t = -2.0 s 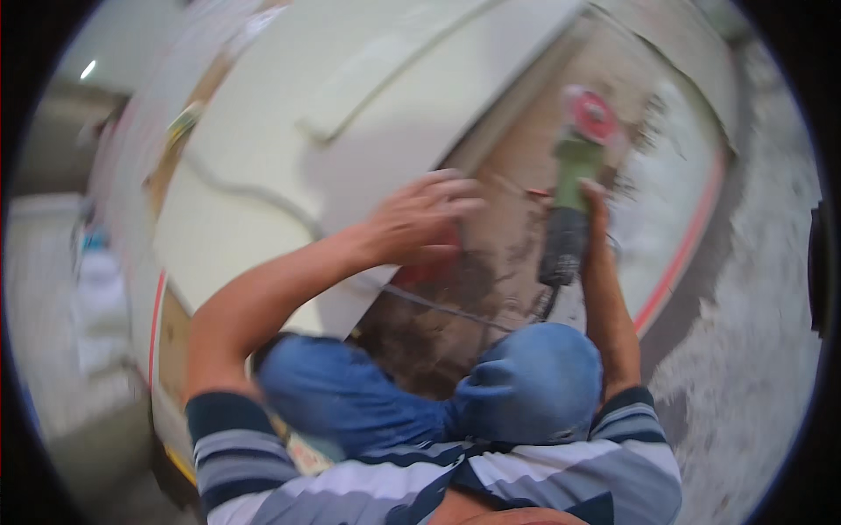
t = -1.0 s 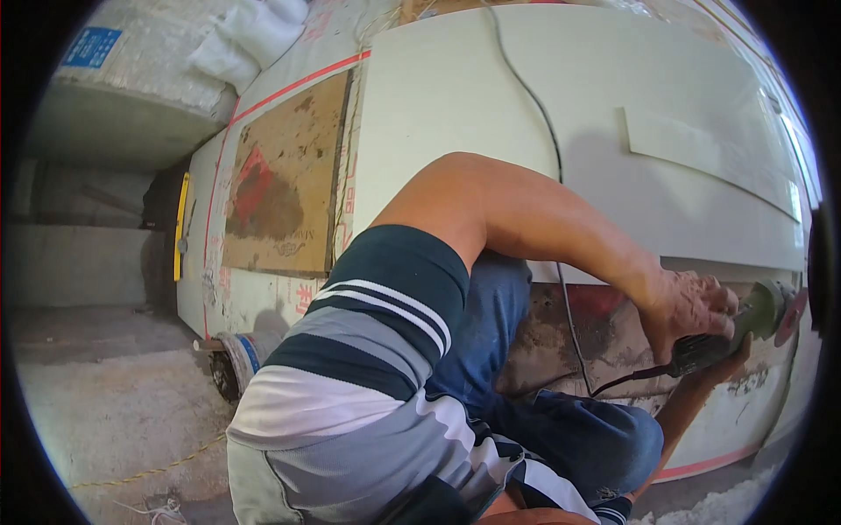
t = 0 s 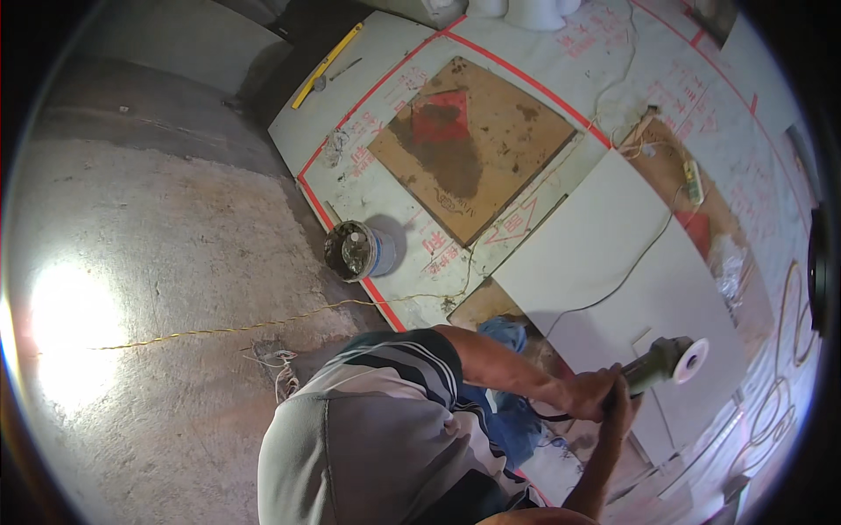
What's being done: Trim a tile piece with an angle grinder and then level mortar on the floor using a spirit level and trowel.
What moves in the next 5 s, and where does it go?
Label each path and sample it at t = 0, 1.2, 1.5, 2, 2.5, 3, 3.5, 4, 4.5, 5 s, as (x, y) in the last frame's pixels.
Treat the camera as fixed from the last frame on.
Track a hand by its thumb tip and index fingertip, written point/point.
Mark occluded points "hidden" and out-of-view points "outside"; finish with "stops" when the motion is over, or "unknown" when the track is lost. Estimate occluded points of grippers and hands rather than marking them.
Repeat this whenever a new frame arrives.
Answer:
green angle grinder with red disc: (653, 366) (675, 225) (660, 166) (654, 151) (647, 154) (642, 140) (642, 140) (642, 140) (642, 140) hidden
left hand: (603, 415)/(617, 372) (565, 256)/(568, 243) (571, 222)/(575, 219) (597, 193)/(601, 199) (594, 198)/(596, 204) (581, 217)/(581, 223) (588, 217)/(586, 222) (505, 128)/(501, 131) (452, 146)/(446, 153) (438, 119)/(438, 126)
right hand: (624, 376)/(628, 369) (654, 252)/(656, 260) (644, 181)/(649, 191) (643, 154)/(655, 170) (631, 158)/(646, 174) (561, 253)/(574, 249) (595, 226)/(599, 228) (629, 115)/(633, 122) (638, 104)/(644, 111) (559, 1)/(565, 4)

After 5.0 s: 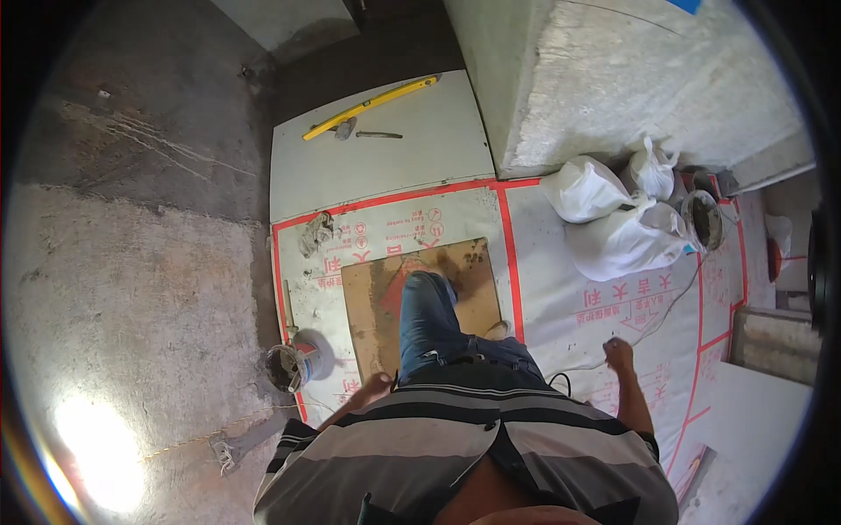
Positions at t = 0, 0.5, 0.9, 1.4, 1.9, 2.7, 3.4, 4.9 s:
yellow spirit level: (368, 104) (368, 104) (368, 104) (368, 104) (368, 104) (393, 110) (408, 40) (413, 36)
left hand: (402, 376)/(400, 377) (361, 258)/(361, 260) (354, 185)/(353, 188) (358, 157)/(359, 161) (373, 102)/(376, 107) (379, 119)/(383, 126) (397, 87)/(393, 88) (390, 110)/(384, 117)
right hand: (609, 353)/(611, 354) (571, 285)/(570, 284) (531, 209)/(536, 213) (469, 60)/(476, 63) (438, 56)/(443, 56) (440, 108)/(438, 107) (444, 79)/(447, 78) (427, 72)/(432, 68)

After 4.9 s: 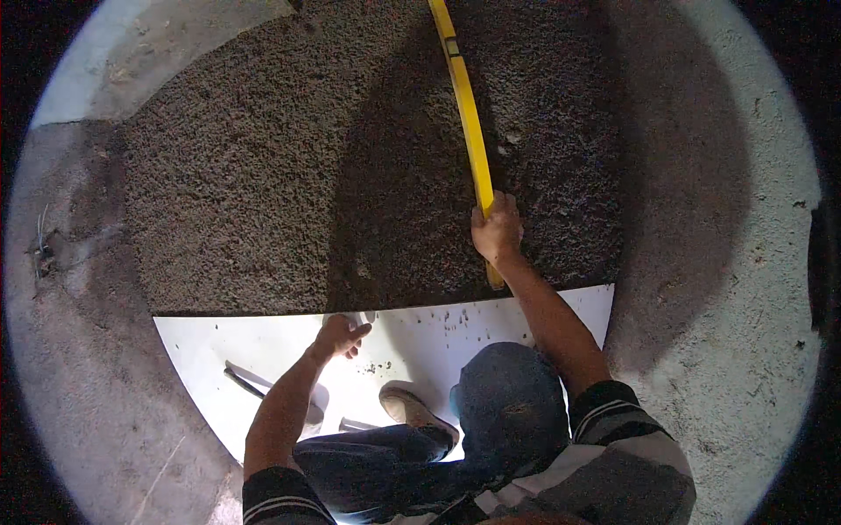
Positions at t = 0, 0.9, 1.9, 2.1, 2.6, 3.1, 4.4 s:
yellow spirit level: (455, 55) (454, 52) (492, 213) (496, 206) (503, 15) (142, 297) (198, 146)
left hand: (370, 327)/(358, 341) (371, 326)/(358, 342) (371, 323)/(358, 337) (366, 325)/(354, 338) (375, 317)/(365, 335) (184, 347)/(162, 315) (258, 311)/(234, 314)
right hand: (478, 211)/(494, 195) (477, 211)/(493, 197) (488, 186)/(504, 190) (472, 189)/(487, 195) (521, 222)/(527, 212) (430, 321)/(414, 289) (331, 184)/(334, 159)

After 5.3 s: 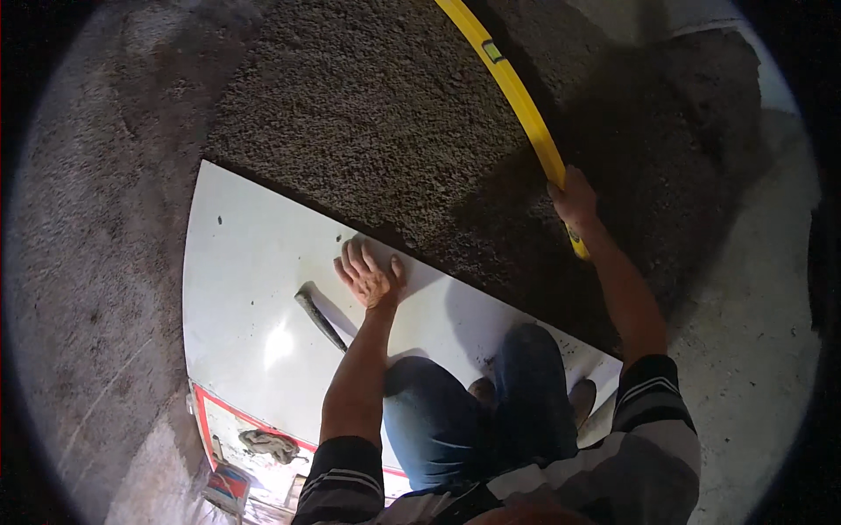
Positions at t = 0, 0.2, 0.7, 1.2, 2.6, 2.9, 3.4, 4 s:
yellow spirit level: (494, 54) (495, 55) (491, 54) (495, 54) (491, 53) (494, 56) (493, 58) (554, 167)

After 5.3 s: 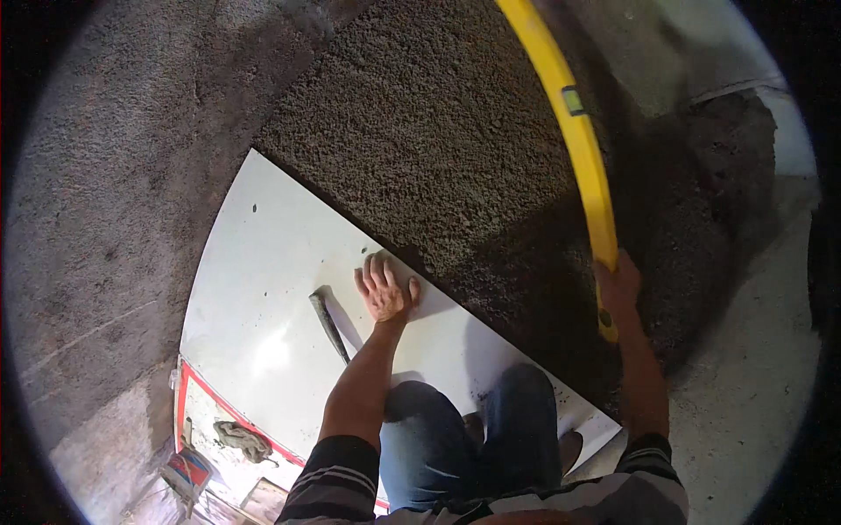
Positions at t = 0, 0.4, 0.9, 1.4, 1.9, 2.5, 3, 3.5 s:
yellow spirit level: (572, 102) (565, 192) (460, 362) (368, 282) (287, 389) (294, 353) (251, 297) (251, 297)
left hand: (412, 280)/(386, 256) (403, 273)/(378, 250) (483, 382)/(485, 356) (334, 404)/(312, 393) (293, 381)/(281, 381) (313, 342)/(294, 348) (533, 205)/(539, 169) (526, 179)/(542, 161)
right hand: (595, 263)/(601, 252) (612, 340)/(621, 325) (590, 380)/(588, 366) (633, 322)/(641, 301) (625, 322)/(630, 315) (619, 333)/(624, 325) (601, 316)/(615, 286) (633, 257)/(637, 257)

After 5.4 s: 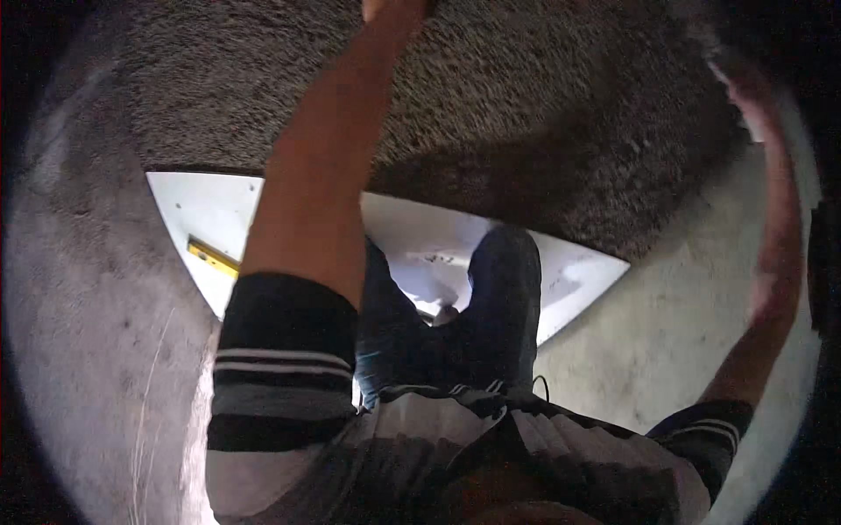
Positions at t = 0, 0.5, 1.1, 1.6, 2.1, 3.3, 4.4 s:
notched trowel: (738, 100) (657, 250) (191, 0) (159, 17) outside outside outside
left hand: (416, 33)/(406, 14) (266, 107)/(230, 98) (213, 170)/(202, 181) (219, 176)/(204, 186) (218, 173)/(204, 182) stops
right hand: (718, 68)/(713, 44) (652, 198)/(659, 196) (156, 1)/outside (131, 23)/(146, 1) outside outside unknown

